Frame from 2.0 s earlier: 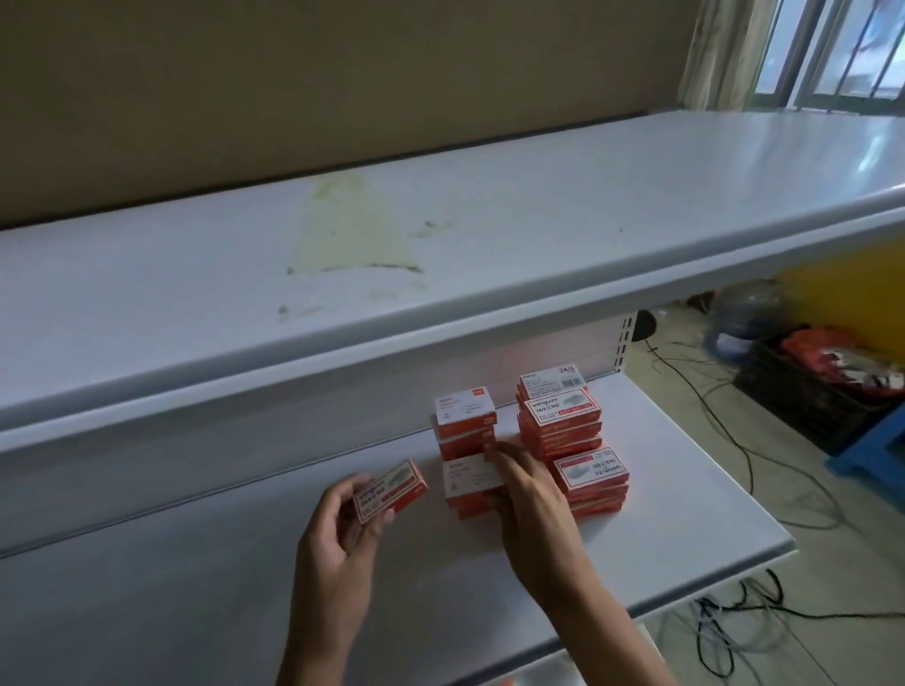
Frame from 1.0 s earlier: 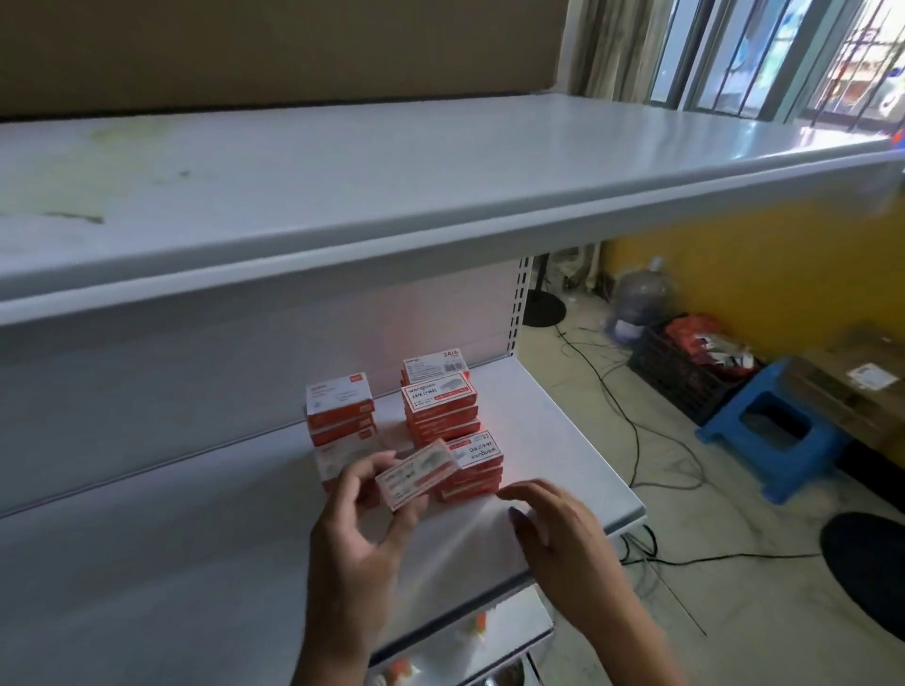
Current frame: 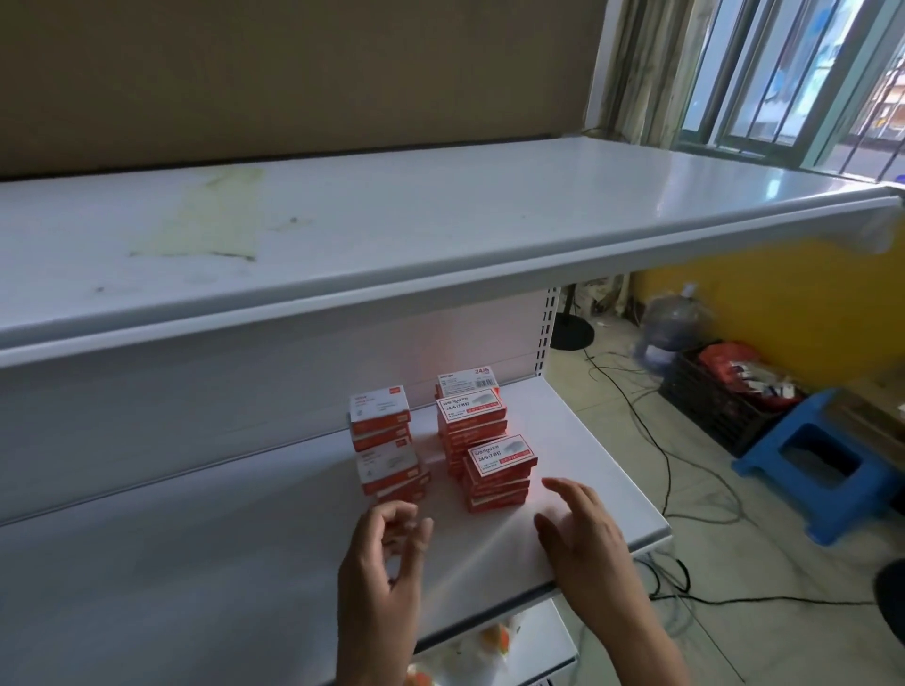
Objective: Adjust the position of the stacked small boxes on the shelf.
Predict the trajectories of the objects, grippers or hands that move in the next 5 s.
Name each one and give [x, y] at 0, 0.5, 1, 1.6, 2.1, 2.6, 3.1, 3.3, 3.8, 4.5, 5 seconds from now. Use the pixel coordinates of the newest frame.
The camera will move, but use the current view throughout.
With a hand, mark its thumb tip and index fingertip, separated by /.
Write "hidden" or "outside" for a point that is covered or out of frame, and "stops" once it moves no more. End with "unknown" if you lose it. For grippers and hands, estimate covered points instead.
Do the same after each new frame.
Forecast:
left hand: [428, 519]/[422, 514] [437, 480]/[456, 464] [487, 474]/[499, 474] [494, 506]/[482, 474] [494, 509]/[478, 482] [496, 515]/[483, 482] [498, 516]/[488, 482] [501, 519]/[484, 481] [510, 517]/[482, 477] [498, 509]/[481, 480] [480, 509]/[459, 477]
right hand: [538, 517]/[538, 478] [523, 459]/[535, 443] [520, 468]/[494, 458] [526, 498]/[512, 463] [517, 499]/[509, 466] [524, 504]/[508, 471] [525, 497]/[510, 467] [526, 499]/[510, 469] [526, 505]/[512, 456] [526, 490]/[510, 458] [535, 468]/[520, 450]

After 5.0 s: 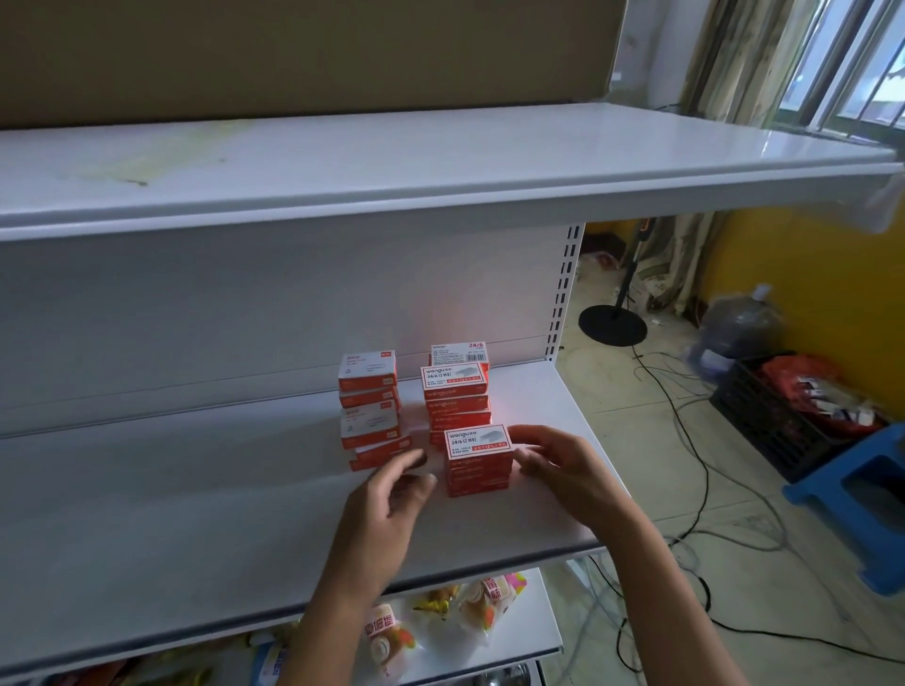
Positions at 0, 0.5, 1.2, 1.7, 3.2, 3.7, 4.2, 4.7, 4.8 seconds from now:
left hand: [437, 475]/[430, 444] [414, 341]/[442, 370] [434, 360]/[469, 376] [439, 355]/[475, 380] [427, 365]/[472, 387] [444, 365]/[479, 383] [416, 352]/[442, 378] [448, 351]/[461, 370] [448, 355]/[460, 372]
right hand: [507, 447]/[501, 429] [502, 369]/[496, 414] [483, 376]/[464, 420] [477, 369]/[467, 407] [492, 346]/[471, 406] [486, 353]/[456, 402] [493, 347]/[498, 394] [467, 357]/[469, 381] [466, 359]/[468, 382]

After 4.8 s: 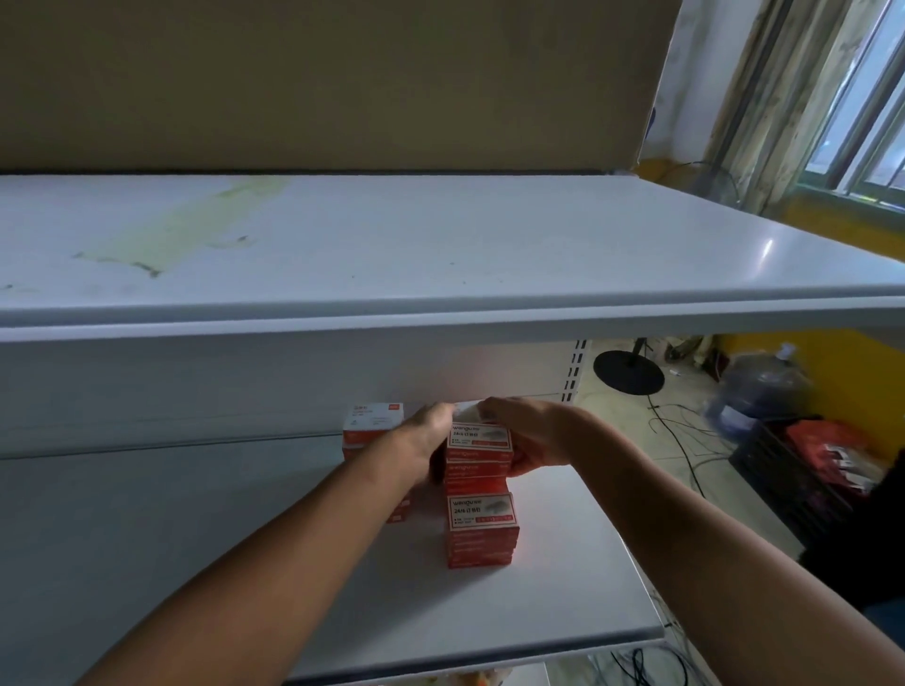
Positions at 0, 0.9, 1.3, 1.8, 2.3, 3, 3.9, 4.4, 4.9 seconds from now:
left hand: [458, 409]/[469, 430] [450, 405]/[477, 431] [439, 407]/[474, 433] [449, 485]/[471, 476] [433, 457]/[469, 470] [427, 444]/[467, 453] [452, 419]/[475, 435] [419, 432]/[471, 460] [440, 438]/[465, 452]
right hand: [476, 415]/[476, 439] [480, 402]/[478, 450] [498, 402]/[484, 457] [504, 517]/[508, 426] [484, 503]/[479, 452] [494, 496]/[477, 454] [495, 425]/[466, 429] [521, 428]/[479, 457] [516, 440]/[466, 455]

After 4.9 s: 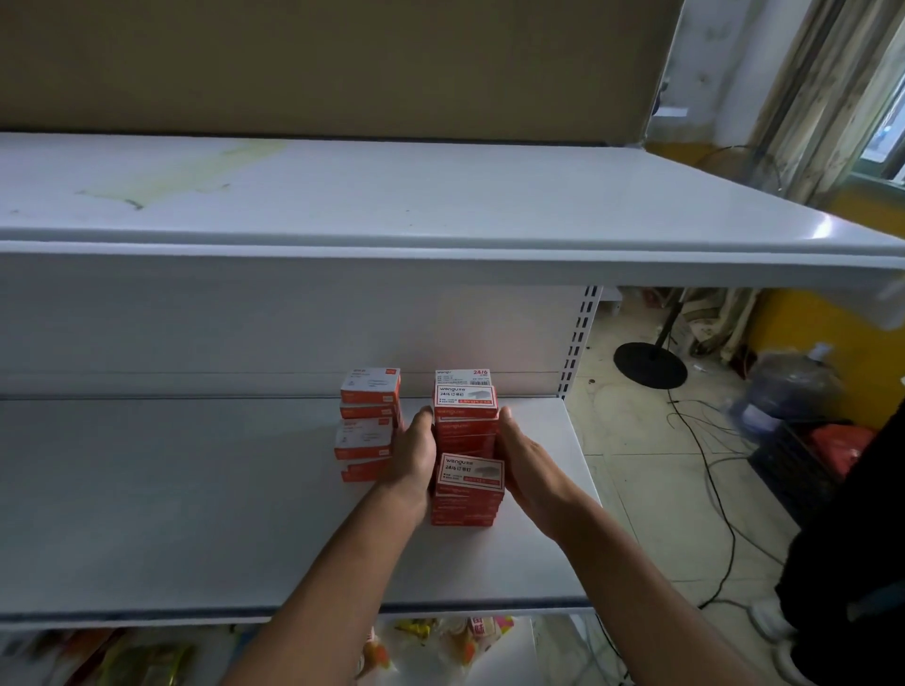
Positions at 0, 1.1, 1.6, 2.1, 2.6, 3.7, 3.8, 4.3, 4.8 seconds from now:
small red and white staple box: [471, 475] [476, 463] [475, 457] stops
short stack of red staple boxes: [467, 499] [474, 488] [475, 482] stops
left hand: [433, 405]/[459, 420] [437, 465]/[471, 456] [440, 463]/[468, 453] [442, 453]/[465, 452] [423, 443]/[475, 451] [437, 433]/[476, 437] [433, 431]/[473, 436] [429, 430]/[467, 423] [436, 435]/[473, 433]
right hand: [503, 408]/[454, 420] [510, 475]/[483, 459] [509, 463]/[474, 462] [500, 462]/[471, 464] [524, 439]/[502, 440] [512, 443]/[466, 449] [514, 438]/[468, 446] [511, 433]/[463, 440] [506, 433]/[464, 438]

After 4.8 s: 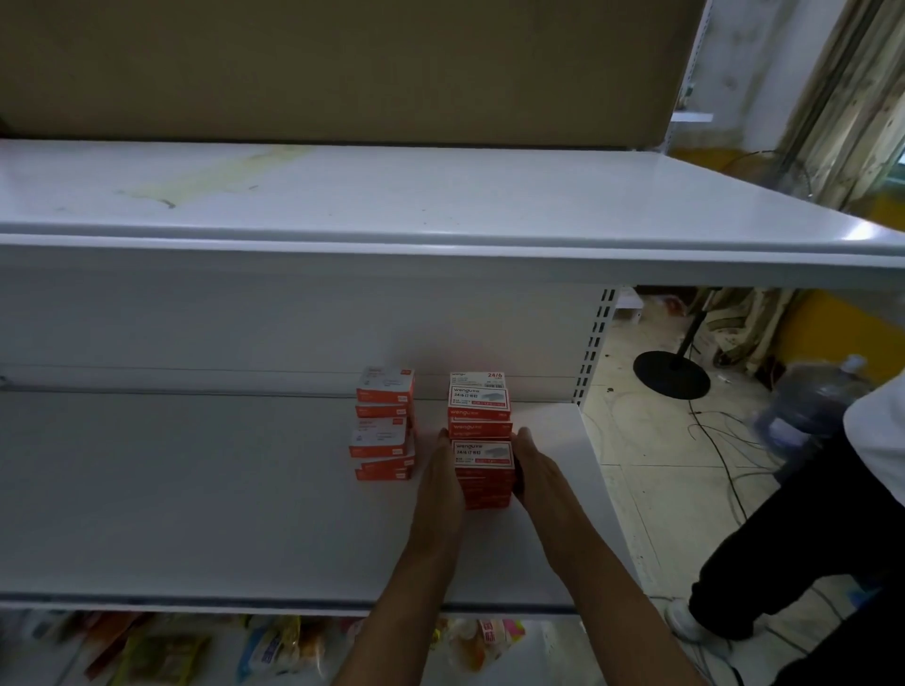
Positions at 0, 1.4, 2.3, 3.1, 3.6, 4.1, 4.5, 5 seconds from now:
left hand: [449, 435]/[485, 434] [331, 461]/[343, 438] [360, 443]/[371, 420] [375, 465]/[375, 419] [376, 467]/[378, 425] [375, 473]/[382, 426] [381, 472]/[384, 424] [382, 469]/[384, 423]
right hand: [519, 435]/[476, 439] [362, 475]/[375, 446] [384, 457]/[384, 435] [389, 470]/[386, 431] [388, 469]/[389, 437] [388, 464]/[390, 434] stops

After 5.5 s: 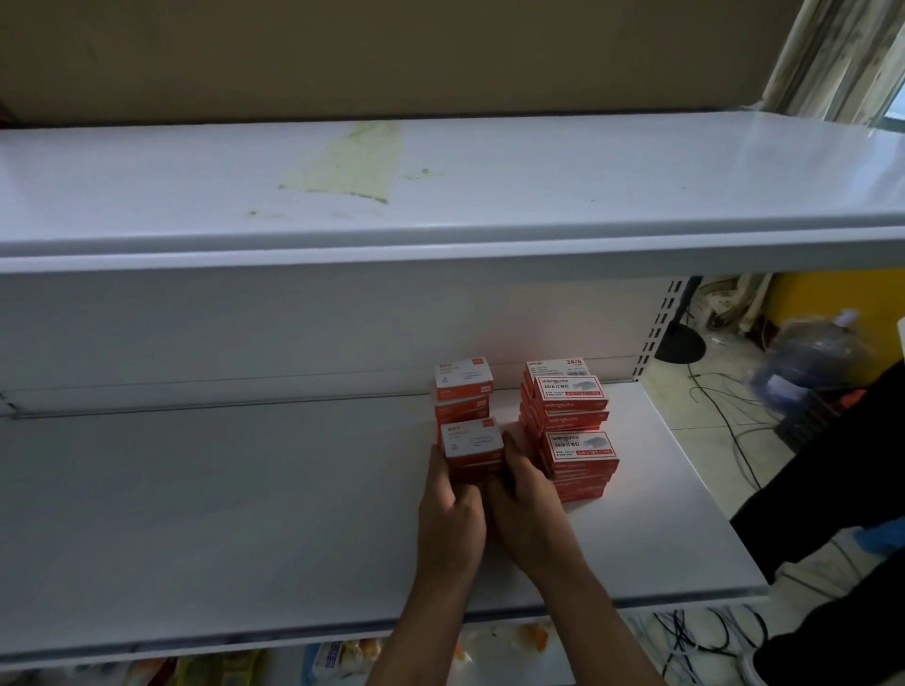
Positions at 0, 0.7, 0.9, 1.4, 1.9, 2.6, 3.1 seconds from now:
left hand: [475, 475]/[467, 424] [467, 476]/[465, 430] [424, 460]/[416, 425] [425, 416]/[466, 413] [430, 427]/[466, 426] [429, 425]/[472, 427] [427, 400]/[468, 392]
right hand: [482, 466]/[476, 439] [489, 467]/[484, 438] [493, 425]/[492, 404] [506, 408]/[475, 412] [501, 417]/[474, 417] [496, 424]/[474, 415] [497, 396]/[473, 374]

